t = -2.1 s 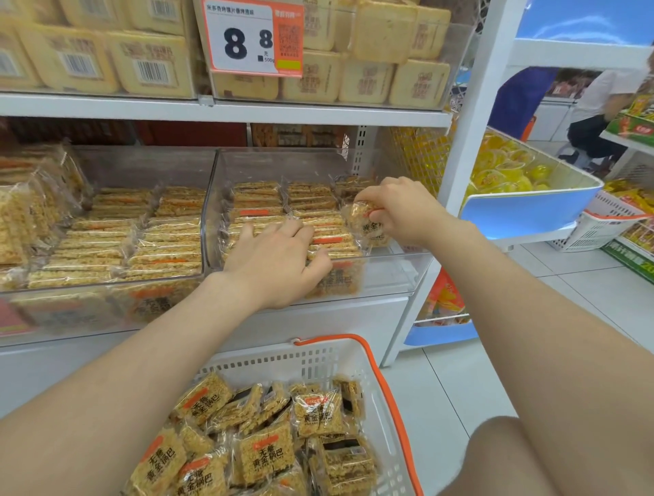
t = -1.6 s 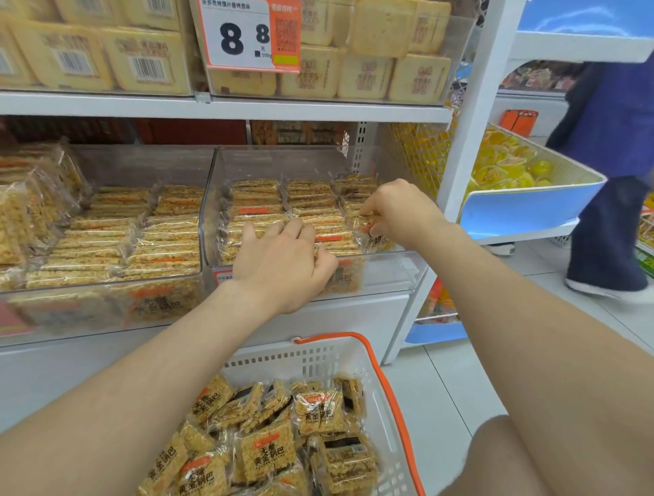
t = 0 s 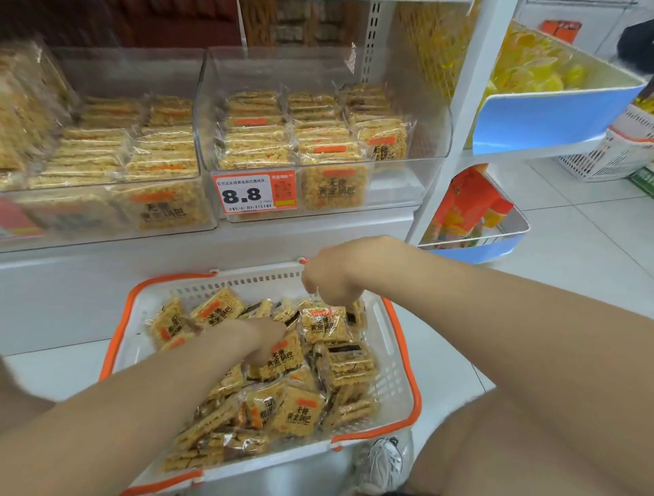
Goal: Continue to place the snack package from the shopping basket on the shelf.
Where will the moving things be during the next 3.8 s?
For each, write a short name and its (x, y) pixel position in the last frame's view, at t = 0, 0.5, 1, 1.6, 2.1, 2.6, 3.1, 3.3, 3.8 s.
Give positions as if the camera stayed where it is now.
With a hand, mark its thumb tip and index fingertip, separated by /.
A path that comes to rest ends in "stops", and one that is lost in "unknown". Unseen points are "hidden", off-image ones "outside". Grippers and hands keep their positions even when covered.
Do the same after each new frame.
clear-wrapped rice cracker pack: (278, 356) (296, 338) (326, 275) (361, 112) (378, 128) (379, 140) (378, 145) (387, 149) hidden
left hand: (255, 352)/(275, 339) (284, 320)/(280, 326) (307, 250)/(318, 247) (313, 118)/(314, 87) (334, 178)/(335, 138) (328, 181)/(327, 154) (328, 179)/(331, 147) (326, 182)/(329, 150) (304, 175)/(309, 174)
right hand: (332, 281)/(320, 287) (328, 259)/(310, 265) (329, 249)/(327, 246) (382, 75)/(375, 95) (393, 104)/(386, 98) (385, 143)/(369, 117) (382, 161)/(379, 135) (378, 148)/(377, 130) (372, 149)/(372, 155)

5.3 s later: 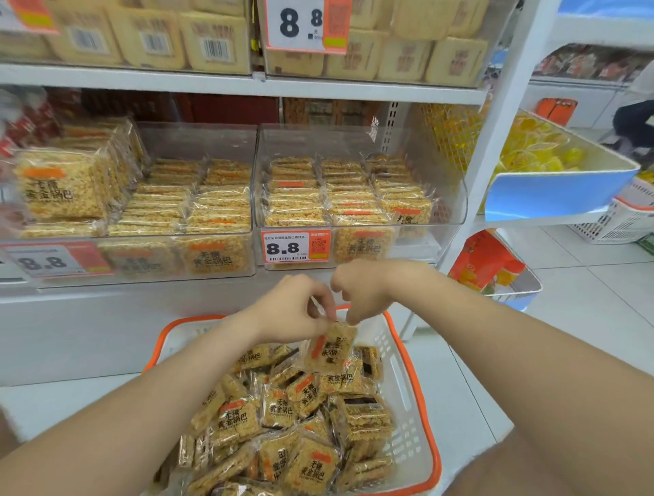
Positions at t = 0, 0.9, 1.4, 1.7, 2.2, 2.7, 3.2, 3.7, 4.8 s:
clear-wrapped rice cracker pack: (330, 348) (357, 231) (407, 172) (403, 201) (403, 215) (401, 218) (415, 226) stops
clear-wrapped rice cracker pack: hidden (262, 347) (262, 347) (262, 347) (262, 347) (262, 347) (257, 350) (255, 352) (356, 306)
left hand: (323, 322)/(334, 322) (324, 212)/(336, 200) (356, 226)/(357, 189) (355, 246)/(366, 204) (351, 242)/(358, 215) (343, 230)/(345, 193) (286, 327)/(275, 327) (228, 362)/(250, 351) (342, 269)/(354, 274)
right hand: (347, 320)/(351, 305) (374, 201)/(371, 176) (427, 160)/(420, 143) (420, 188)/(402, 172) (406, 223)/(391, 202) (426, 209)/(401, 201) (336, 319)/(319, 318) (299, 305)/(277, 301) (376, 280)/(372, 291)

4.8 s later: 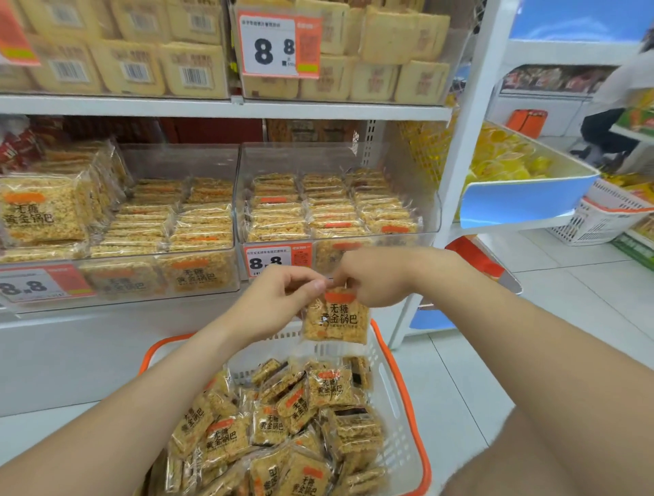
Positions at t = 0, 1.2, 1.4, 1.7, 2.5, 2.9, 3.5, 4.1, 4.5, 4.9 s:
clear-wrapped rice cracker pack: (336, 316) (396, 210) (397, 211) (388, 225) (390, 248) (399, 249) stops
clear-wrapped rice cracker pack: (281, 382) (281, 382) (281, 382) (281, 382) (281, 382) (281, 382) (289, 369) (320, 373) (314, 318) (309, 275)
left hand: (323, 280)/(335, 284) (329, 244)/(342, 231) (332, 245)/(337, 230) (331, 243)/(334, 233) (327, 249)/(338, 238) (302, 320)/(306, 321) (264, 386)/(306, 368) (316, 353)/(317, 335) (302, 270)/(302, 279) (281, 253)/(295, 243)
right hand: (357, 290)/(353, 301) (416, 208)/(386, 179) (417, 206)/(386, 178) (410, 220)/(379, 212) (413, 238)/(389, 233) (349, 340)/(339, 340) (304, 349)/(294, 347) (332, 325)/(320, 324) (320, 294)/(311, 272) (315, 255)/(313, 249)

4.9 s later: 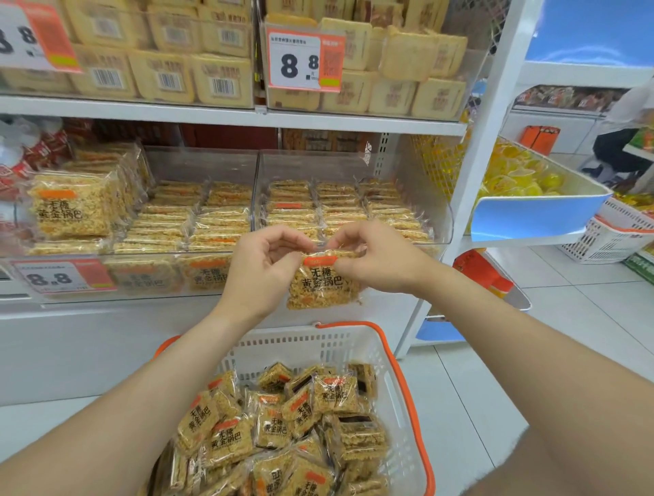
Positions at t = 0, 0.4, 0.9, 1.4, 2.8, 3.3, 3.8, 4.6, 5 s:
clear-wrapped rice cracker pack: (324, 280) (313, 203) (292, 169) (284, 166) stops
clear-wrapped rice cracker pack: hidden hidden hidden hidden hidden hidden (256, 417) (283, 251) (309, 196)
left hand: (297, 257)/(311, 248) (290, 173)/(287, 162) (270, 212)/(255, 197) (266, 210)/(252, 199) (258, 347)/(261, 350) outside/(249, 460) (266, 391)/(271, 387) (250, 221)/(260, 221) (271, 215)/(245, 180)
right hand: (330, 261)/(328, 255) (327, 185)/(324, 201) (315, 178)/(306, 152) (305, 162)/(317, 148) (298, 353)/(298, 355) (280, 436)/(270, 436) (293, 387)/(277, 374) (298, 229)/(309, 224) (325, 173)/(334, 169)

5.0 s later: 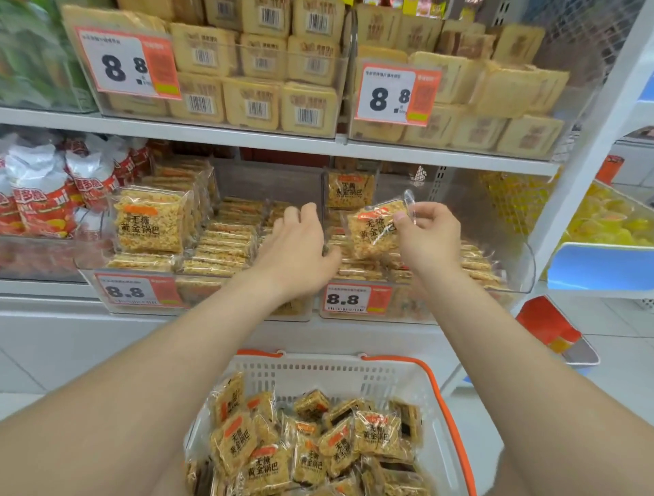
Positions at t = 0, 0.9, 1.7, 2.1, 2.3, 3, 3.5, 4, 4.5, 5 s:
clear-wrapped rice cracker pack: (378, 228) (350, 193) stops
clear-wrapped rice cracker pack: (234, 441) (234, 441) (234, 441) (234, 441) (234, 441) (260, 434) (278, 429) (316, 400) (328, 335) (369, 221)
left hand: (341, 247)/(315, 209) (331, 229)/(319, 223) (327, 233)/(319, 232) (333, 238)/(320, 234) (340, 239)/(330, 218) (220, 449)/(263, 423) (255, 440)/(259, 435) (301, 397)/(306, 386) (303, 315)/(310, 303) (333, 226)/(317, 196)
right hand: (400, 208)/(409, 204) (365, 223)/(368, 219) (356, 221)/(349, 206) (364, 225)/(361, 207) (371, 223)/(357, 224) (323, 439)/(317, 441) (309, 418)/(297, 412) (356, 369)/(353, 369) (370, 318)/(354, 324) (389, 212)/(401, 200)

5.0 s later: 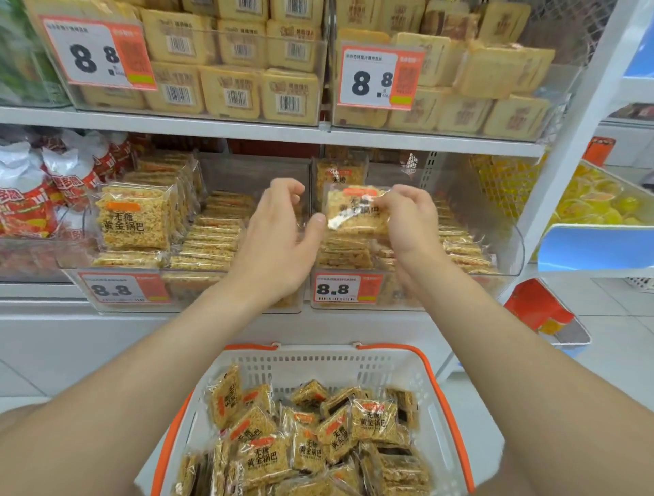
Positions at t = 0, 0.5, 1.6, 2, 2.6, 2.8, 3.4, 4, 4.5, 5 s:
clear-wrapped rice cracker pack: (357, 210) (345, 186) (337, 189) (337, 189) (337, 189) (337, 189) (337, 189) (337, 189) hidden hidden
clear-wrapped rice cracker pack: hidden hidden outside outside outside (327, 456) (330, 340) (366, 205) (340, 194) (340, 194)
left hand: (318, 215)/(301, 185) (318, 245)/(306, 228) (313, 347)/(309, 353) outside outside (328, 432)/(332, 421) (308, 304)/(326, 314) (309, 222)/(306, 204) (315, 241)/(309, 224) (319, 240)/(310, 221)
right hand: (376, 199)/(388, 187) (369, 199)/(378, 174) (353, 333)/(337, 345) (352, 457)/(366, 464) (356, 425)/(342, 418) (372, 404)/(353, 395) (335, 299)/(340, 319) (388, 198)/(387, 210) (358, 192)/(368, 190) (359, 209)/(366, 192)

